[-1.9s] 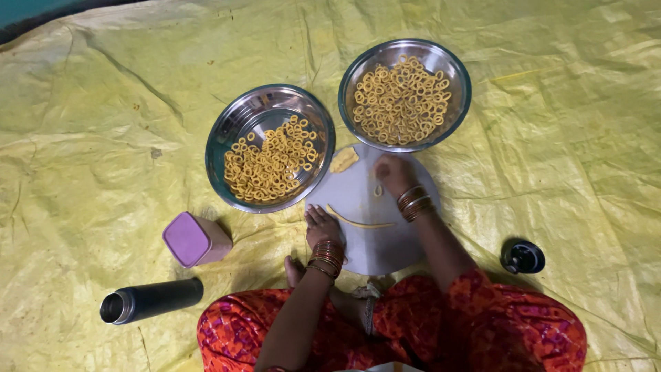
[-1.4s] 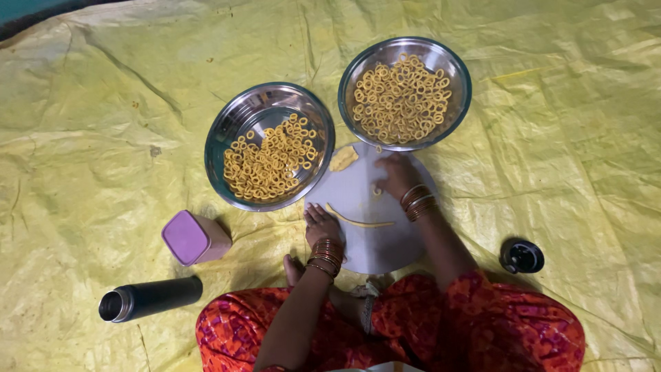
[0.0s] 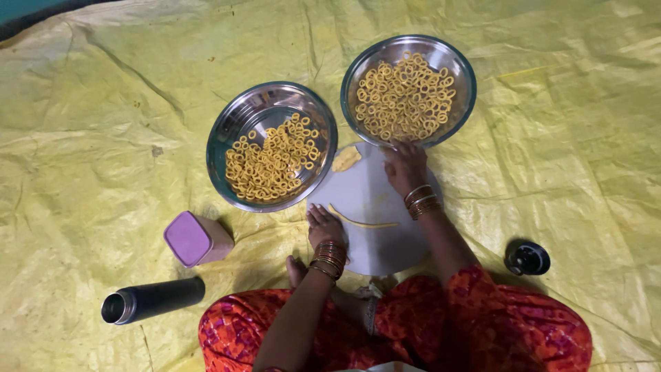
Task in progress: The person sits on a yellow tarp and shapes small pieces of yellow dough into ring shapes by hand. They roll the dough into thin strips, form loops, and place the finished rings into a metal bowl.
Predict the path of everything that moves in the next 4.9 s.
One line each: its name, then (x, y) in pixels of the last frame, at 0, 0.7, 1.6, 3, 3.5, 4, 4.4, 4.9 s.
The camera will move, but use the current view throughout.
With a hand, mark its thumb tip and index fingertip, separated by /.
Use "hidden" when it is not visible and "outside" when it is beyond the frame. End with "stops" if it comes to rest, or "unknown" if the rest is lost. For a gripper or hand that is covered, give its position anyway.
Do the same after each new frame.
left hand: (343, 256)/(318, 209) (332, 226)/(317, 206) (347, 251)/(315, 207) (346, 235)/(344, 231) (343, 237)/(344, 232) (343, 238)/(345, 237) (343, 233)/(342, 224) (345, 231)/(346, 227)
right hand: (389, 165)/(383, 149) (395, 156)/(399, 134) (373, 235)/(374, 217) (351, 225)/(373, 199) (343, 213)/(369, 189) (370, 205)/(417, 168) (378, 210)/(425, 179) (375, 197)/(410, 169)

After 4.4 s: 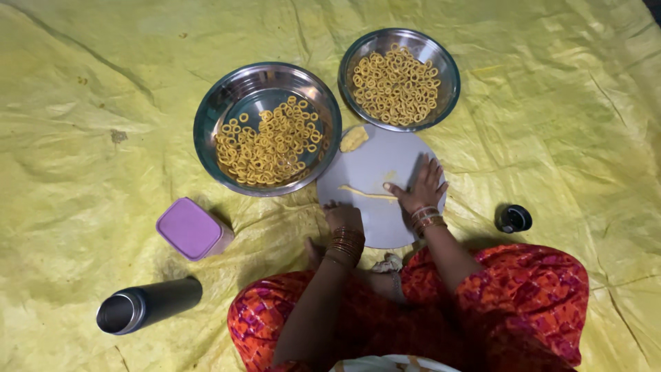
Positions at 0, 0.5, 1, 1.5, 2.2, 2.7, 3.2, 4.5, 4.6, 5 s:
right hand: (387, 187)/(428, 156) (386, 174)/(418, 147) (390, 173)/(415, 150) (395, 169)/(419, 147) (387, 185)/(427, 153) (376, 175)/(419, 143) (391, 175)/(419, 149) (397, 163)/(422, 145) (395, 175)/(413, 153) (408, 210)/(404, 203)

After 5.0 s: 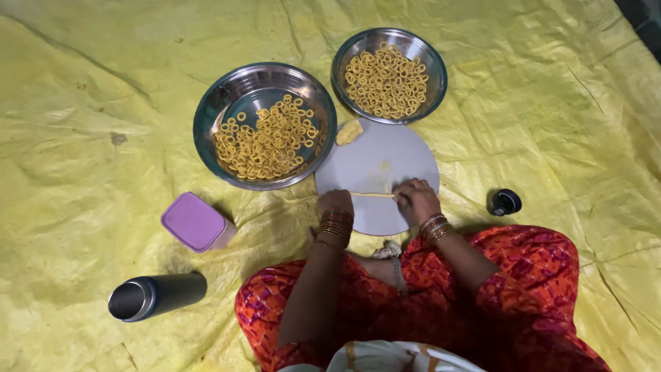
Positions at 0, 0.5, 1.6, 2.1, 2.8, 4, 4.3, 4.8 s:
thin yellow dough strip: (373, 194) (390, 179) (382, 179) (378, 171) (377, 187) (394, 179) stops
left hand: (342, 199)/(342, 202) (331, 196)/(329, 194) (325, 191)/(327, 190) (324, 188)/(326, 184) (325, 184)/(326, 176) (333, 199)/(326, 180) (333, 193)/(326, 182) (338, 201)/(326, 181)
right hand: (400, 200)/(396, 193) (377, 217)/(375, 188) (337, 215)/(354, 177) (337, 202)/(344, 167) (335, 212)/(341, 178) (409, 179)/(408, 173) (357, 225)/(361, 189) (349, 220)/(362, 180)

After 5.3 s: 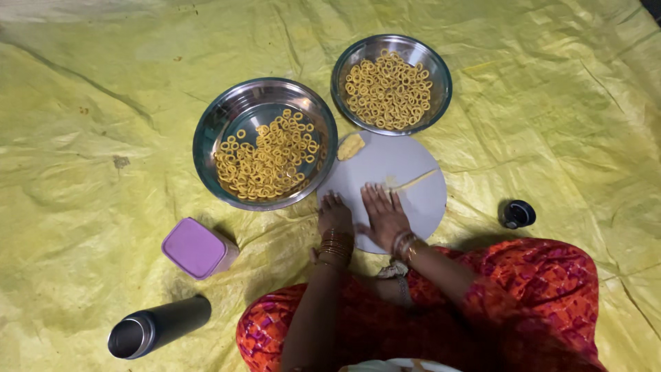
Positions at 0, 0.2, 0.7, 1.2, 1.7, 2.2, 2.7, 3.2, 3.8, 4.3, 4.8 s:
thin yellow dough strip: (404, 186) (403, 186) (403, 184) (408, 196) (407, 197) (408, 198) (406, 198) (403, 190) (406, 194) (396, 216) (395, 202)
left hand: (350, 219)/(335, 194) (357, 229)/(334, 192) (355, 234)/(334, 192) (352, 224)/(334, 186) (341, 206)/(335, 188) (340, 210)/(334, 192) (340, 209)/(334, 190) (347, 219)/(335, 193) (352, 242)/(335, 194) (360, 225)/(358, 202) (347, 201)/(354, 197)
right hand: (354, 226)/(364, 188) (353, 219)/(360, 180) (355, 223)/(361, 182) (359, 232)/(371, 194) (365, 230)/(380, 193) (367, 232)/(384, 195) (368, 237)/(384, 200) (350, 216)/(359, 180) (356, 226)/(366, 187) (417, 223)/(414, 207) (421, 207)/(414, 197)

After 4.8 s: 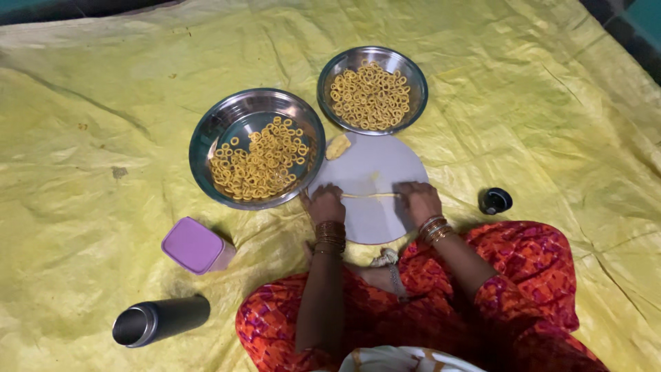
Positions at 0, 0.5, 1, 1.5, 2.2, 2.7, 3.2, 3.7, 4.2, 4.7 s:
thin yellow dough strip: (378, 194) (372, 188) (372, 184) (373, 188) (373, 195) (372, 198) (361, 187) stops
left hand: (333, 197)/(339, 193) (326, 194)/(319, 188) (331, 203)/(318, 188) (328, 204)/(318, 190) (327, 204)/(317, 192) (327, 195)/(323, 190) (318, 193)/(320, 191) (338, 215)/(333, 213) (337, 212)/(329, 208) (334, 214)/(329, 208)
right hand: (402, 197)/(396, 188) (353, 203)/(365, 174) (349, 204)/(361, 174) (350, 209)/(361, 179) (357, 219)/(370, 188) (358, 225)/(368, 197) (390, 195)/(387, 192) (352, 201)/(362, 172) (351, 204)/(364, 174) (353, 204)/(370, 176)

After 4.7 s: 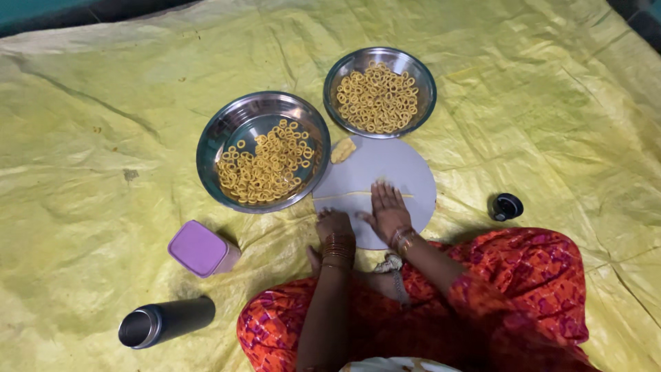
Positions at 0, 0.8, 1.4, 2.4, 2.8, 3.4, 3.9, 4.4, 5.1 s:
thin yellow dough strip: (364, 192) (362, 189) (364, 193) (365, 193) (370, 187) (369, 206) (362, 191) (361, 190) (363, 202)
left hand: (340, 222)/(335, 216) (341, 224)/(337, 218) (346, 223)/(337, 214) (346, 221)/(338, 216) (342, 204)/(341, 185) (333, 201)/(334, 201) (346, 215)/(338, 211) (352, 225)/(347, 224) (351, 222)/(351, 223)
right hand: (358, 213)/(376, 184) (359, 204)/(369, 178) (357, 213)/(370, 182) (359, 211)/(381, 181) (364, 202)/(387, 173) (396, 224)/(399, 209) (362, 210)/(379, 181) (363, 207)/(379, 177) (369, 226)/(385, 196)

